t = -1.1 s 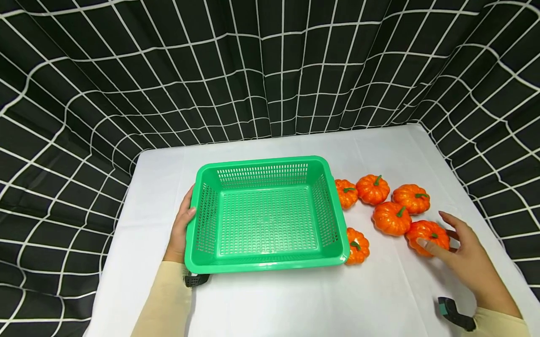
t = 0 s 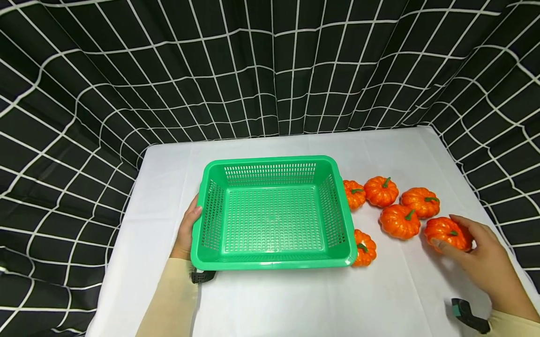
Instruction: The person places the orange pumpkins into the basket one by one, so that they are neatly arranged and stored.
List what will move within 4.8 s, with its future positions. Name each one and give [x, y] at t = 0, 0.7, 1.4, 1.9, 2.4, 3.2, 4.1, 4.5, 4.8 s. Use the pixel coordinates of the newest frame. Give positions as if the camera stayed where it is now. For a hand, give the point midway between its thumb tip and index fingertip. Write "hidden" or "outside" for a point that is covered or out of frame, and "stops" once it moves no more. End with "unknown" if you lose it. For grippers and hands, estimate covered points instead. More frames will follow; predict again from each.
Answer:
small orange pumpkin: [447, 236] [445, 218] [402, 205] [378, 198] [353, 200] [332, 199] [315, 195] [300, 195] [287, 195]
right hand: [450, 229] [446, 213] [404, 202] [380, 198] [354, 198] [332, 198] [314, 196] [298, 197] [285, 197]

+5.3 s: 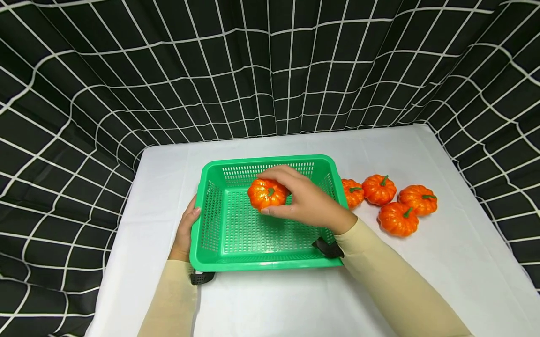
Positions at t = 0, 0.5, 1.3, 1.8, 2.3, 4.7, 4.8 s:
small orange pumpkin: [267, 195] [250, 195] [229, 190] [232, 192] [236, 196] stops
right hand: [265, 196] [246, 197] [227, 190] [232, 191] [235, 196] [238, 182] [238, 181]

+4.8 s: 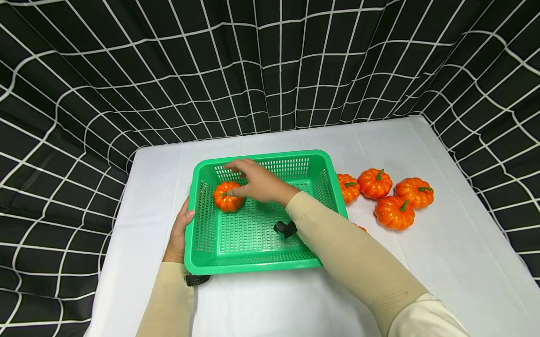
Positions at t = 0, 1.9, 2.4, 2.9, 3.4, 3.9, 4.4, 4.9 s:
right hand: [231, 180] [254, 165] [267, 163] [276, 160] [292, 157] [310, 152] [332, 154] [356, 152]

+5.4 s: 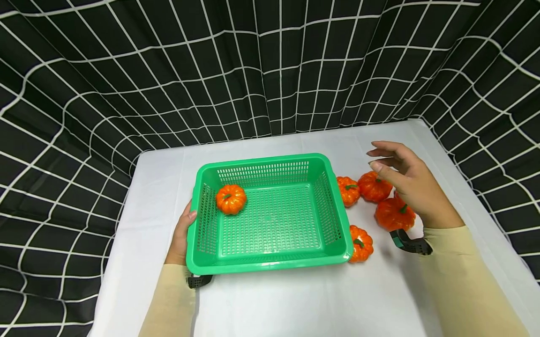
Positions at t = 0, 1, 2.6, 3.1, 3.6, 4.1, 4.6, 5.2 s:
small orange pumpkin: [415, 195] [415, 195] [415, 195] [414, 196] [413, 195] [417, 191] [418, 186] [406, 180]
right hand: [377, 154] [425, 159] [422, 185] [421, 189] [422, 188] [426, 184] [427, 178] [416, 171]

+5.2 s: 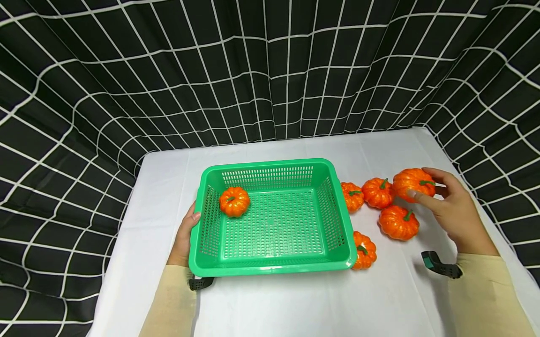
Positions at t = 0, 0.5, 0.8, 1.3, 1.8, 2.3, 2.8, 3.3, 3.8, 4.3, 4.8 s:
small orange pumpkin: [413, 185] [402, 184] [394, 185] [381, 187] [367, 188] [351, 192] [335, 195] [318, 200] [304, 208] [291, 214] [274, 214]
right hand: [421, 178] [408, 177] [401, 179] [388, 181] [372, 183] [356, 190] [339, 194] [322, 200] [306, 208] [293, 215] [276, 215]

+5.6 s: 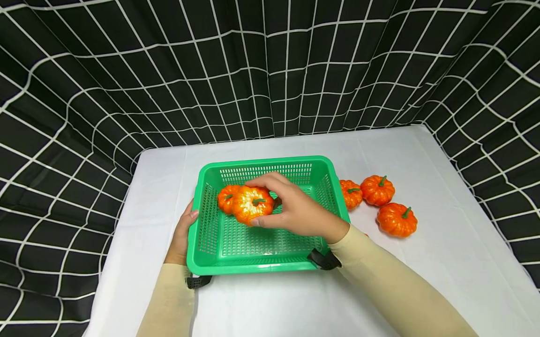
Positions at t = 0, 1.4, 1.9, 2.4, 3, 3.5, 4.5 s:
small orange pumpkin: [253, 206] [225, 216] [229, 231] [232, 239] stops
right hand: [254, 205] [225, 215] [228, 232] [233, 241] [237, 244] [235, 243] [232, 226]

